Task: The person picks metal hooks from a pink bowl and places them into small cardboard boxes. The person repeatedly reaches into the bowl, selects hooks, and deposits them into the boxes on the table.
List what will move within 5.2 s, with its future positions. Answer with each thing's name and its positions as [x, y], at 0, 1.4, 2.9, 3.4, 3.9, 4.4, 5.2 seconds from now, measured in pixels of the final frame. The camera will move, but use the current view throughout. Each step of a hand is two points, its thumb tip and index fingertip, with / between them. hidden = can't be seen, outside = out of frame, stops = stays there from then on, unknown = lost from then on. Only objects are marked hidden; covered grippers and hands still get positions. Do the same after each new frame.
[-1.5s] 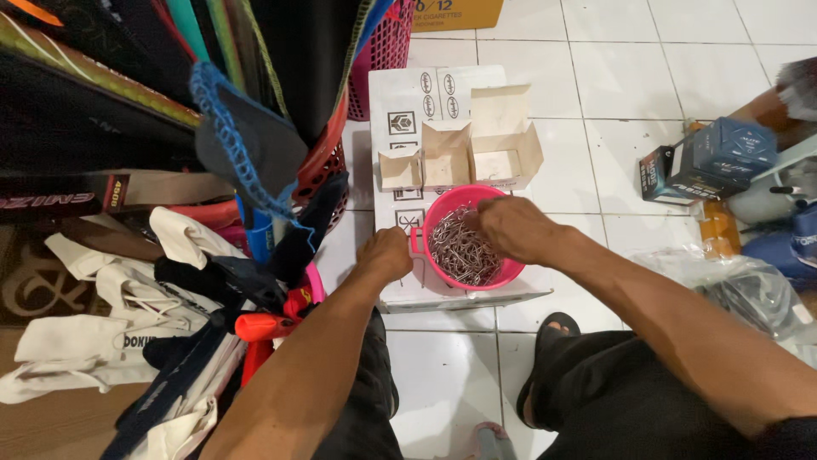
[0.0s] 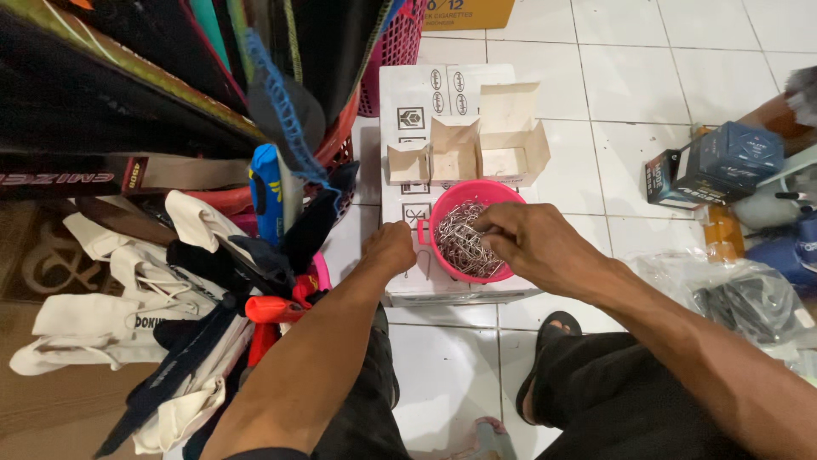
silver metal hook: hidden [489, 200] [478, 179] [482, 169] [486, 160] [505, 174] [505, 159]
silver metal hook: hidden hidden [473, 171] [472, 163] [481, 164] [470, 180] [457, 174]
left hand: [404, 252]/[402, 243] [382, 243]/[377, 250] [480, 180]/[473, 176] [476, 176]/[476, 173] [482, 177]/[482, 173] [471, 176]/[472, 171] [459, 185]/[458, 179]
right hand: [490, 241]/[480, 235] [497, 218]/[490, 219] [488, 195]/[484, 192] [488, 194]/[486, 191] [490, 190]/[492, 191] [522, 162]/[523, 163] [519, 163]/[519, 164]

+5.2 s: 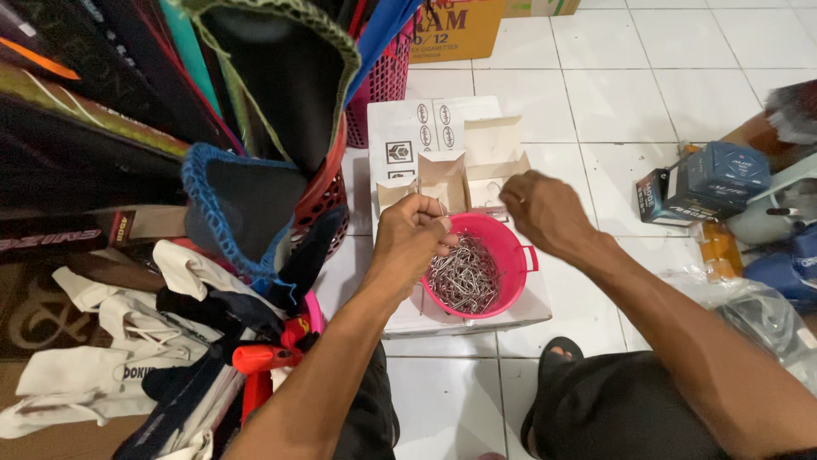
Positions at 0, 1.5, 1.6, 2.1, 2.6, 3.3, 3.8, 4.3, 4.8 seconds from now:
silver metal hook: [443, 212] [465, 242] [467, 243] [472, 245] [456, 229] [455, 227] [461, 232] [464, 237] [472, 216]
silver metal hook: hidden hidden hidden hidden hidden hidden hidden [476, 248] [487, 228]
left hand: [446, 223]/[445, 216] [460, 256]/[465, 249] [462, 253]/[469, 247] [465, 256]/[469, 252] [454, 238]/[455, 231] [454, 241]/[455, 235] [456, 237]/[456, 233] [458, 251]/[460, 246] [476, 239]/[473, 236]
right hand: [505, 197]/[506, 197] [482, 244]/[479, 240] [486, 243]/[483, 242] [492, 263]/[485, 265] [478, 284]/[475, 284] [479, 269]/[473, 264] [475, 269]/[471, 267] [474, 267]/[471, 264] [482, 244]/[486, 246]

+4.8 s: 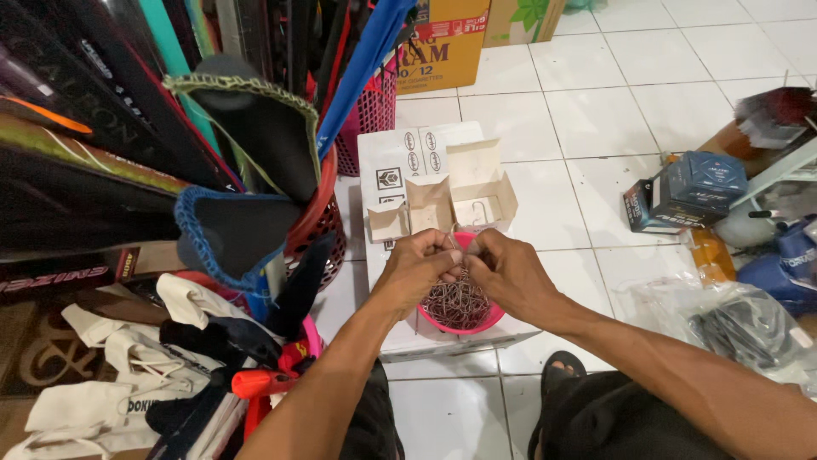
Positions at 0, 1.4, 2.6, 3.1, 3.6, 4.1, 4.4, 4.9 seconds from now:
silver metal hook: [454, 235] [436, 238] [421, 224] [411, 225] [458, 252] [475, 260] [451, 224] [444, 215]
silver metal hook: [463, 244] [487, 202] [462, 220] stops
silver metal hook: hidden hidden hidden [463, 258] [480, 270] [475, 258] [453, 224] [449, 220]
left hand: [460, 256]/[457, 254] [432, 259]/[439, 255] [421, 242]/[427, 239] [412, 242]/[418, 240] [459, 279]/[465, 272] [475, 280]/[477, 275] [458, 257]/[460, 256] [451, 234]/[453, 229]
right hand: [465, 260]/[470, 262] [503, 212]/[506, 207] [458, 276]/[456, 270] [475, 270]/[471, 268] [494, 262]/[487, 261] [481, 242]/[471, 245] [486, 236]/[480, 224] [458, 241]/[454, 236]

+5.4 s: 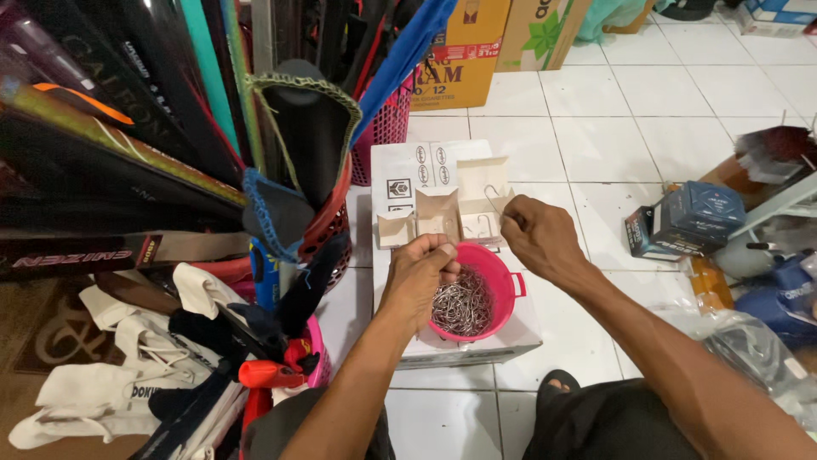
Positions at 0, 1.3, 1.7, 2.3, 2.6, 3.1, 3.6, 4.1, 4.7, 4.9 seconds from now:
silver metal hook: [447, 229] [459, 233] [458, 231] [457, 230] [449, 229] [448, 228] [466, 226] [462, 220] [465, 222] [469, 224]
silver metal hook: [492, 197] [476, 223] [476, 223] [476, 223] [476, 223] [476, 223] hidden hidden hidden hidden
silver metal hook: hidden hidden hidden hidden hidden [475, 264] [478, 231] [472, 223] [475, 223] [489, 225]
left hand: [452, 248]/[457, 245] [457, 254]/[464, 253] [452, 249]/[459, 248] [449, 248]/[455, 246] [446, 246]/[453, 244] [444, 246]/[450, 243] [466, 244]/[469, 239] stops
right hand: [506, 222]/[504, 223] [467, 300]/[469, 293] [471, 300]/[474, 291] [476, 298]/[482, 297] [466, 305]/[462, 302] [482, 276]/[478, 266] [472, 259]/[472, 253] [470, 255]/[468, 248] [472, 253]/[477, 254] [473, 254]/[476, 255]

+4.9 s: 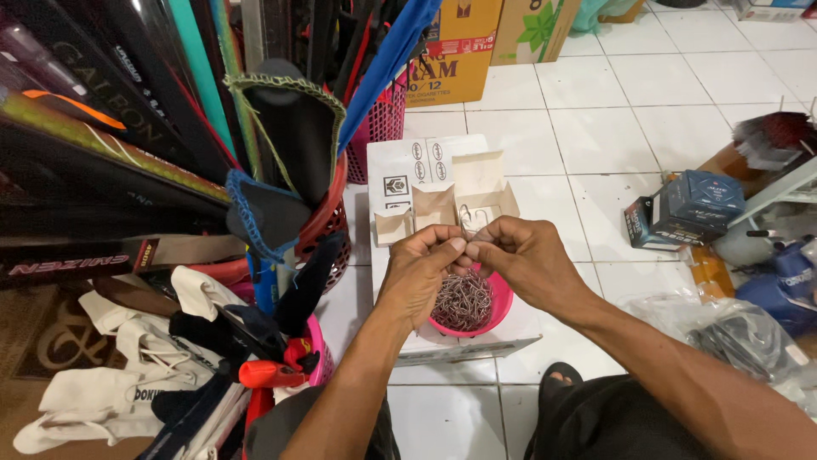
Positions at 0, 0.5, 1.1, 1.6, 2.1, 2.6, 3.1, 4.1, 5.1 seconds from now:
silver metal hook: [465, 220] [442, 219] [442, 219] [440, 220] [439, 219] [437, 219] [440, 220] [453, 258] [441, 235]
silver metal hook: hidden hidden hidden hidden hidden [453, 265] [463, 268] [472, 265] [442, 259]
left hand: [462, 242]/[465, 235] [443, 237]/[447, 233] [440, 238]/[446, 234] [439, 237]/[445, 232] [439, 239]/[445, 235] [438, 239]/[445, 234] [439, 241]/[444, 237] [453, 266]/[461, 261] [435, 249]/[444, 243]
right hand: [468, 250]/[472, 251] [505, 240]/[509, 241] [468, 264]/[465, 266] [461, 292]/[459, 292] [473, 284]/[469, 282] [477, 265]/[473, 269] [484, 264]/[477, 270] [482, 243]/[477, 258] [483, 258]/[476, 267]

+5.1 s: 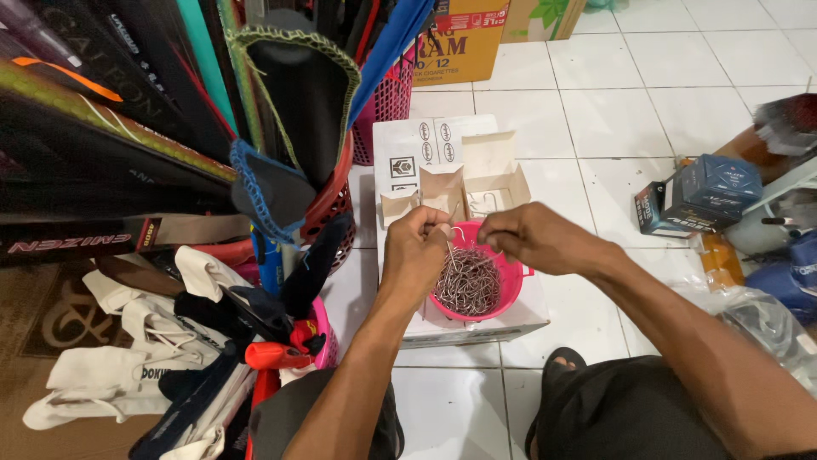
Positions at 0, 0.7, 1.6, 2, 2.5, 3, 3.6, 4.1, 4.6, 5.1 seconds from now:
silver metal hook: [449, 217] [443, 204] [457, 195] [463, 199] [461, 203] [448, 206] [447, 204] [448, 205] [447, 221] [462, 231]
silver metal hook: [453, 241] [443, 240] [467, 189] [474, 193] [471, 192] [495, 197] [481, 204] stops
left hand: [443, 232]/[452, 226] [436, 217]/[443, 210] [457, 215]/[459, 205] [462, 222]/[463, 210] [460, 226]/[462, 214] [445, 228]/[454, 224] [442, 227]/[451, 221] [444, 229]/[453, 222] [444, 239]/[451, 239] [456, 249]/[465, 243]
right hand: [492, 241]/[485, 250] [450, 262]/[449, 260] [471, 216]/[467, 218] [476, 222]/[467, 222] [474, 218]/[467, 217] [514, 202]/[521, 212] [465, 272]/[459, 272] [459, 279]/[470, 279] [486, 248]/[489, 252] [502, 242]/[504, 249]

